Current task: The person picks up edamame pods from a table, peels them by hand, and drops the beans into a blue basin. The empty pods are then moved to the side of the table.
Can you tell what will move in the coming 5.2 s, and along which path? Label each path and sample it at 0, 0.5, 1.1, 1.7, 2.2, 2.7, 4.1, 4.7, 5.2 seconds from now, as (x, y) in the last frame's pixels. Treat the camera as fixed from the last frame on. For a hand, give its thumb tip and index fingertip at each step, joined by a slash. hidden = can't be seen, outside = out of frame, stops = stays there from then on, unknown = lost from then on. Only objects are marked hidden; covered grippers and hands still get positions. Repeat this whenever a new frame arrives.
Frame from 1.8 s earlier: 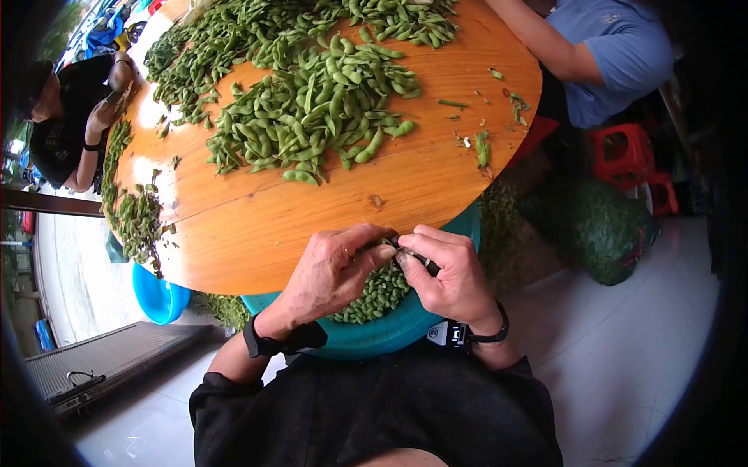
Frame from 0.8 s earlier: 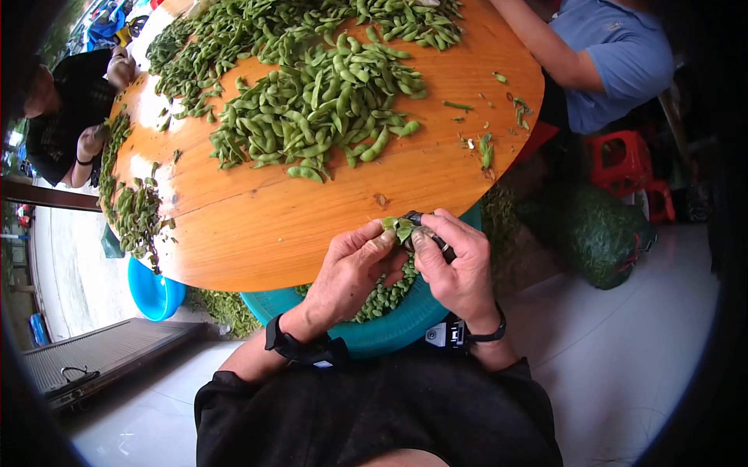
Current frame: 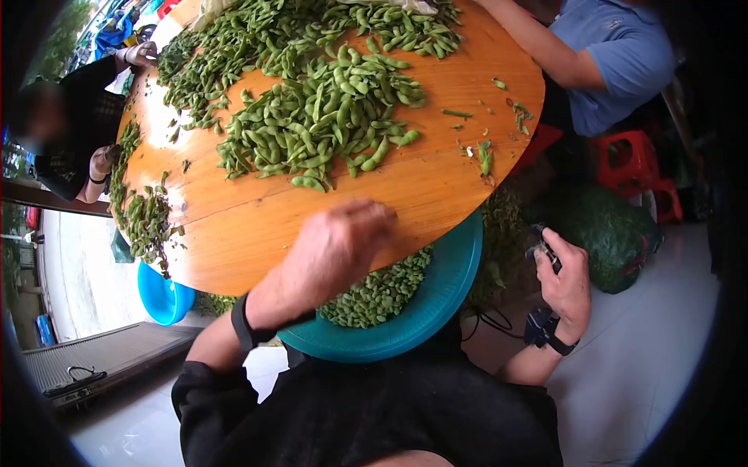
small black peeling tool: (547, 250) (468, 231) (428, 240) (425, 250) (409, 233) (421, 245) (411, 257) (426, 259) (444, 240)
long green edamame pod: (378, 155) (400, 188) (399, 237) (395, 237) (385, 230) (389, 233) (383, 240) (397, 240) (421, 226)
left hand: (378, 234)/(389, 220) (376, 207)/(380, 196) (391, 264)/(380, 252) (399, 250)/(398, 228) (384, 233)/(404, 214) (387, 233)/(398, 226) (378, 239)/(381, 234) (395, 233)/(396, 244) (395, 246)/(408, 242)
right hand: (542, 255)/(538, 233) (455, 237)/(442, 217) (414, 240)/(397, 233) (414, 251)/(411, 234) (404, 241)/(401, 223) (414, 245)/(407, 225) (391, 264)/(390, 232) (409, 265)/(406, 216) (434, 244)/(439, 212)

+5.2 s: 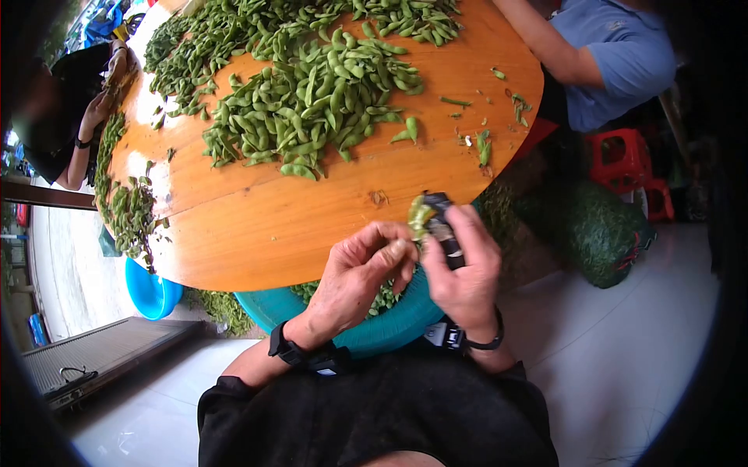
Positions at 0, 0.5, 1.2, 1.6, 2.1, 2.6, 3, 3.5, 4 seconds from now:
small black peeling tool: (444, 232) (551, 235) (446, 224) (428, 225) (436, 224) (420, 233) (508, 231) (503, 219) (429, 228)
short green edamame pod: (413, 127) (412, 153) (408, 203) (404, 207) (407, 217) (399, 224) (482, 223) hidden hidden
small green edamame pod: (401, 137) (401, 137) (401, 137) (401, 137) (401, 137) (401, 137) (401, 137) (395, 178) (389, 220)
left hand: (392, 239)/(406, 234) (396, 138)/(420, 126) (402, 204)/(407, 200) (392, 219)/(386, 195) (385, 211)/(394, 199) (389, 231)/(402, 199) (390, 330)/(409, 309) (393, 162)/(389, 152) (383, 226)/(379, 228)
right hand: (433, 237)/(440, 203) (545, 232)/(551, 220) (428, 226)/(414, 200) (412, 229)/(393, 209) (416, 230)/(404, 219) (414, 236)/(411, 217) (491, 231)/(487, 220) (490, 220)/(484, 198) (411, 230)/(397, 210)

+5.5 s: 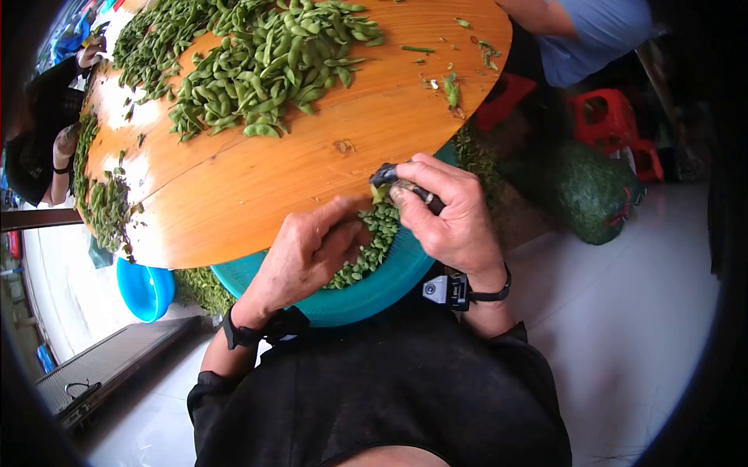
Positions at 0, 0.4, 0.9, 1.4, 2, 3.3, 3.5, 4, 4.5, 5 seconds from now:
small black peeling tool: (417, 191) (508, 184) (448, 126) (402, 134) (395, 133) hidden hidden hidden (380, 192) (426, 136)
left hand: (358, 230)/(365, 222) (409, 312)/(418, 267) (455, 287)/(445, 262) (419, 249)/(427, 243) (448, 276)/(430, 257) (212, 103)/(195, 93) (245, 124)/(230, 104) (245, 120)/(241, 104) (274, 132)/(281, 119) (295, 110)/(315, 97)
right hand: (400, 195)/(392, 180) (496, 178)/(497, 154) (431, 104)/(430, 70) (392, 123)/(387, 96) (397, 114)/(377, 109) (252, 324)/(246, 284) (247, 316)/(256, 296) (243, 317)/(250, 303) (359, 213)/(352, 176) (421, 116)/(394, 105)

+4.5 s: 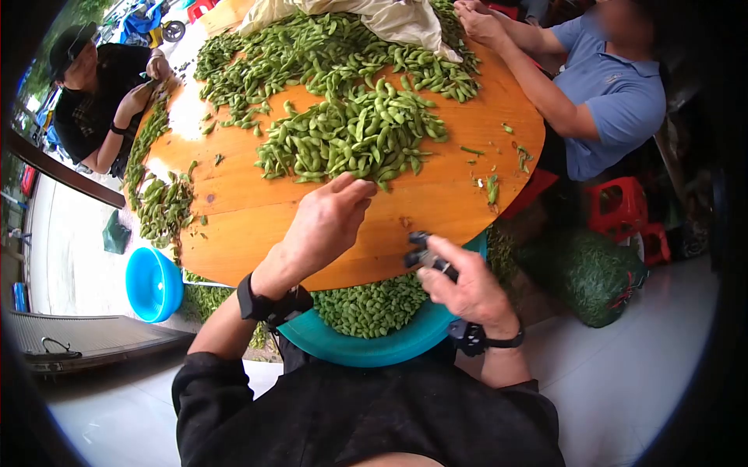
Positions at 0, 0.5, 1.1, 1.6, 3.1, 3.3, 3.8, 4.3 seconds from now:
small black peeling tool: (436, 262) (475, 226) (419, 237) (414, 242) (495, 244) (442, 252) (432, 252) (425, 264)
green edamame pod: hidden hidden (346, 190) (346, 190) hidden (386, 231) (404, 242) (399, 253)
left hand: (363, 199)/(372, 191) (378, 185)/(395, 178) (383, 234)/(379, 229) (375, 247)/(371, 239) (321, 202)/(334, 187) (376, 243)/(377, 240) (389, 252)/(389, 256) (397, 264)/(391, 254)
right hand: (420, 274)/(416, 246) (475, 212)/(457, 201) (401, 239)/(386, 227) (396, 242)/(385, 232) (484, 247)/(478, 232) (428, 255)/(417, 237) (417, 257)/(405, 243) (409, 262)/(405, 252)

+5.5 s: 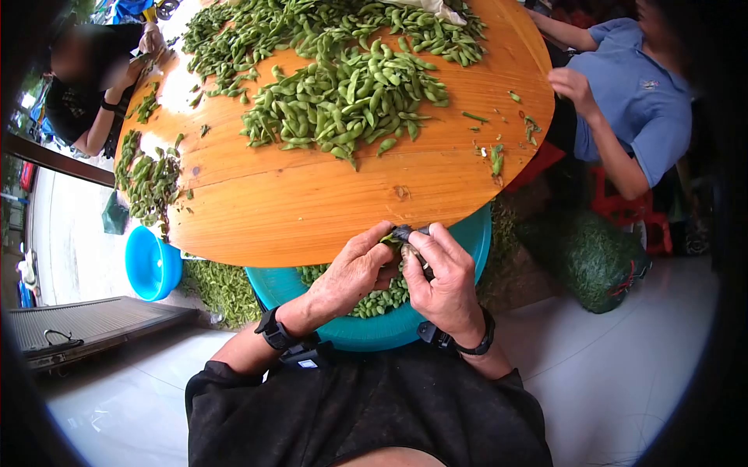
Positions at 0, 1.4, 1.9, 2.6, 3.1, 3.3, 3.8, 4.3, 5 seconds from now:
small black peeling tool: (416, 253) (482, 236) (412, 221) (408, 181) (411, 178) (418, 187) (417, 193) (465, 179) (547, 240)
green edamame pod: (345, 154) (346, 149) (387, 205) (390, 178) (387, 177) (389, 185) (387, 187) (438, 172) hidden
shelled green bean: hidden hidden hidden hidden hidden hidden hidden (369, 201) (393, 227)
left hand: (391, 253)/(403, 247) (332, 157)/(344, 142) (372, 218)/(369, 211) (369, 184)/(371, 173) (364, 180)/(371, 168) (379, 185)/(379, 176) (375, 187)/(387, 185) (349, 168)/(389, 173) (385, 227)/(410, 195)
right hand: (408, 251)/(407, 237) (467, 235)/(466, 220) (395, 221)/(378, 203) (407, 184)/(388, 176) (402, 180)/(383, 176) (398, 189)/(385, 185) (401, 196)/(390, 194) (453, 178)/(437, 172) (547, 239)/(551, 226)

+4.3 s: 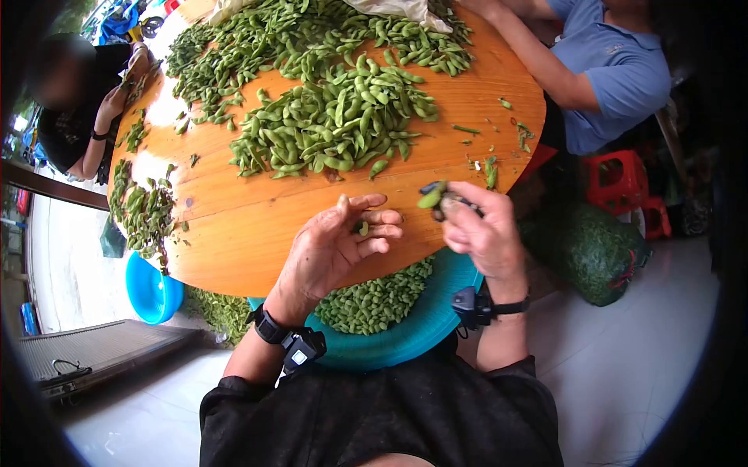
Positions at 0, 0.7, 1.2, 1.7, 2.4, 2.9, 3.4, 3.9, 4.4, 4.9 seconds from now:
small black peeling tool: (459, 201) (544, 246) (538, 250) (555, 236) (538, 191) (500, 168) (474, 163) (545, 179) (469, 177) (467, 167)
shelled green bean: (363, 229) (389, 255) hidden hidden hidden hidden hidden hidden hidden hidden
left hand: (341, 198)/(382, 198) (382, 256)/(405, 219) (361, 299)/(406, 262) (526, 195)/(496, 154) (464, 122)/(487, 145) (439, 113)/(469, 125) (393, 153)/(412, 140) (395, 152)/(407, 147) (417, 132)/(428, 118) (373, 177)/(376, 164)
right hand: (447, 202)/(430, 195) (545, 245)/(548, 231) (536, 246)/(538, 235) (549, 234)/(551, 222) (529, 188)/(522, 178) (493, 170)/(485, 157) (464, 166)/(454, 160) (539, 174)/(534, 164) (458, 181)/(451, 175) (458, 169)/(447, 159)

